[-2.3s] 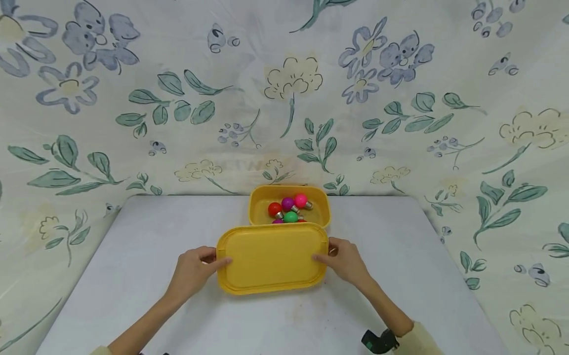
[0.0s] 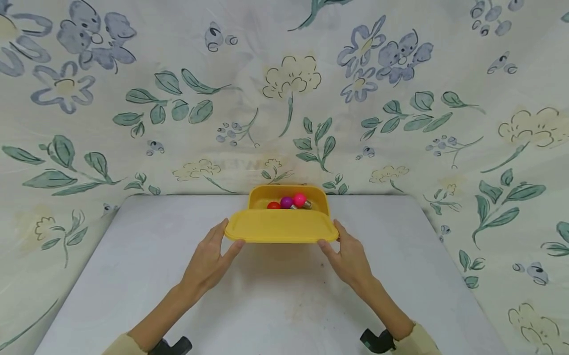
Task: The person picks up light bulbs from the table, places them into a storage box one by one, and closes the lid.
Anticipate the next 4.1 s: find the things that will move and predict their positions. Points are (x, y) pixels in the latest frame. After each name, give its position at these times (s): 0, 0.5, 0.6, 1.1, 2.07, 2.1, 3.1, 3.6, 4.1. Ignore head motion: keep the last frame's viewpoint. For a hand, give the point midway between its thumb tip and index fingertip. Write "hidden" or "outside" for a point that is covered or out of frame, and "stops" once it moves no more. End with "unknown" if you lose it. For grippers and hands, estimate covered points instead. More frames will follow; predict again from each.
yellow plastic box lid: (282, 226) (284, 223) (284, 222) (288, 218) (291, 210) (291, 210) (292, 207) stops
left hand: (223, 228) (228, 227) (229, 227) (234, 227) (240, 221) (240, 221) (245, 217) stops
right hand: (311, 229) (309, 233) (308, 233) (312, 232) (314, 225) (315, 225) (312, 217) (308, 214) (306, 212)

